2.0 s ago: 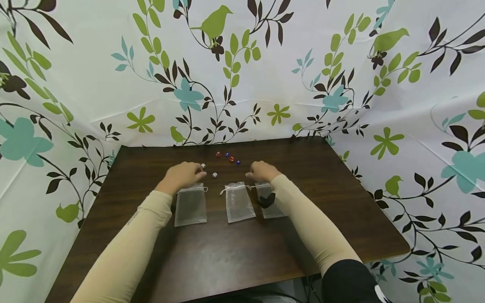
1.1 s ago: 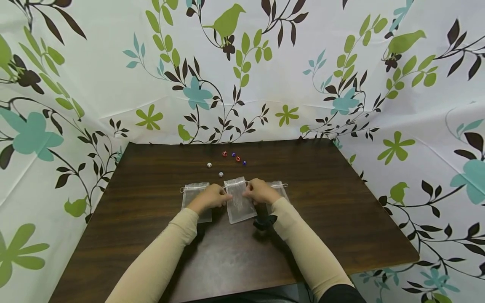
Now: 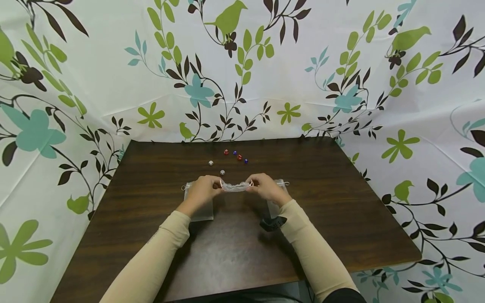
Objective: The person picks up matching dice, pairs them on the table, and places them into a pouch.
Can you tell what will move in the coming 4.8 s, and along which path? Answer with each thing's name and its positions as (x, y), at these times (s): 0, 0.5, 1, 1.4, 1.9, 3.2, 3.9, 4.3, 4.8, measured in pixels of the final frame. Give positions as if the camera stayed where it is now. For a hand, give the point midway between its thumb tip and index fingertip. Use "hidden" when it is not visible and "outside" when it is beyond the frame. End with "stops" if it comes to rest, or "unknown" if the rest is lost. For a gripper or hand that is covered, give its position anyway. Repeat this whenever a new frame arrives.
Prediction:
sheer white drawstring pouch: (236, 186) (235, 193) (236, 197) (235, 198) (235, 199) (233, 202) stops
left hand: (222, 193) (219, 204) (219, 210) (219, 200) (226, 200) (224, 202) (225, 205) stops
right hand: (243, 191) (246, 202) (245, 206) (244, 206) (244, 206) (240, 204) (239, 205) (235, 194) (227, 174)

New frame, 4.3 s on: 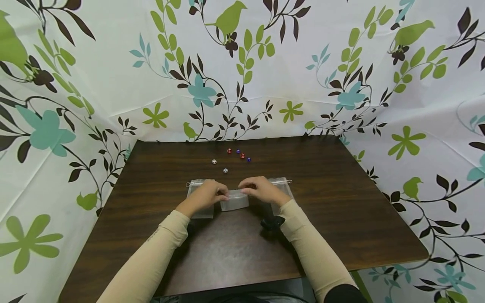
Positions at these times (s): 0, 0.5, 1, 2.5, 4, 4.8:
white die: (214, 162) (214, 162) (214, 162) (214, 162) (213, 163) (231, 160)
right hand: (237, 191) (229, 172) (221, 171) (227, 164) (210, 162) (227, 161)

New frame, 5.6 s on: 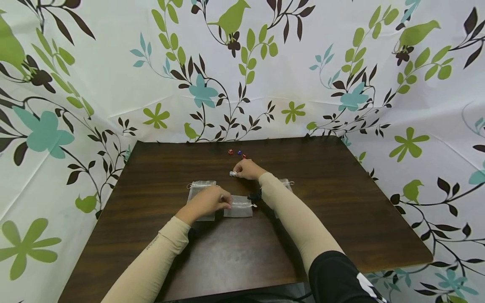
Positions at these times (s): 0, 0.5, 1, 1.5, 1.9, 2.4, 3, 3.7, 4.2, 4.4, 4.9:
white die: (231, 173) (231, 173) (232, 174) (232, 169) (238, 186) (237, 209) stops
right hand: (232, 176) (229, 175) (228, 174) (228, 171) (235, 190) (230, 188) (234, 174) (232, 179) (233, 182) stops

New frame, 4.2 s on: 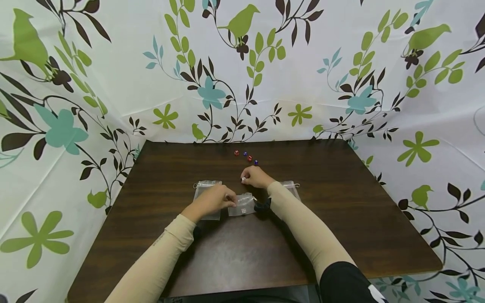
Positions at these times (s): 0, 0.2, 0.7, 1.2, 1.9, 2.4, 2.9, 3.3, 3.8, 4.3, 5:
sheer white drawstring pouch: (242, 205) (242, 205) (242, 205) (243, 205) (242, 204) (239, 201) (240, 202) (241, 200) (244, 193) (245, 195) (245, 197)
white die: (243, 211) (244, 212) (242, 211) (244, 211) (244, 210) (243, 206) (243, 208) (244, 205) (248, 200) (242, 210) (242, 214)
white die: (243, 179) (243, 179) (242, 182) (242, 190) (249, 208) (248, 206) (248, 207) (249, 205) (253, 200) (251, 209) (252, 213)
left hand: (234, 210) (234, 209) (233, 209) (234, 209) (234, 207) (232, 202) (232, 201) (233, 199) (235, 189) (236, 180) (231, 180)
right hand: (239, 182) (239, 181) (238, 184) (238, 193) (242, 196) (246, 200) (247, 200) (248, 198) (252, 189) (253, 182) (254, 180)

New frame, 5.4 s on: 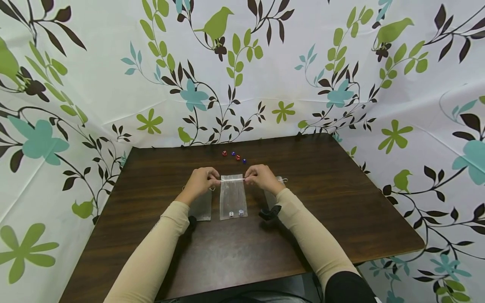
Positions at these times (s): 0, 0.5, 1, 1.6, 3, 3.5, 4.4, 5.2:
sheer white drawstring pouch: (200, 206) (200, 206) (200, 206) (200, 206) (194, 189) (187, 186) (190, 197) (191, 197)
left hand: (216, 181) (216, 183) (216, 181) (198, 177) (180, 191) (175, 191) (174, 204) (180, 197)
right hand: (243, 181) (248, 181) (248, 178) (244, 179) (206, 192) (200, 190) (204, 206) (202, 195)

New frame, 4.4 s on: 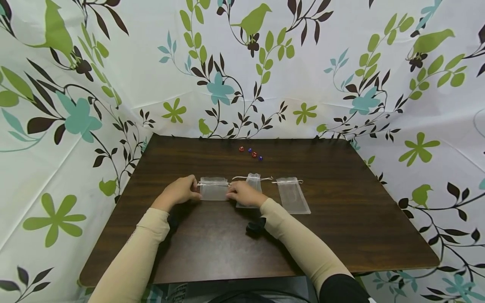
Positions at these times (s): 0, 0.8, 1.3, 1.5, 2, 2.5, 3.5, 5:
left hand: (194, 194) (202, 188) (203, 191) (202, 193) (204, 191) stops
right hand: (223, 199) (222, 188) (217, 192) (219, 193) (220, 189) (253, 155) (251, 155) (247, 148)

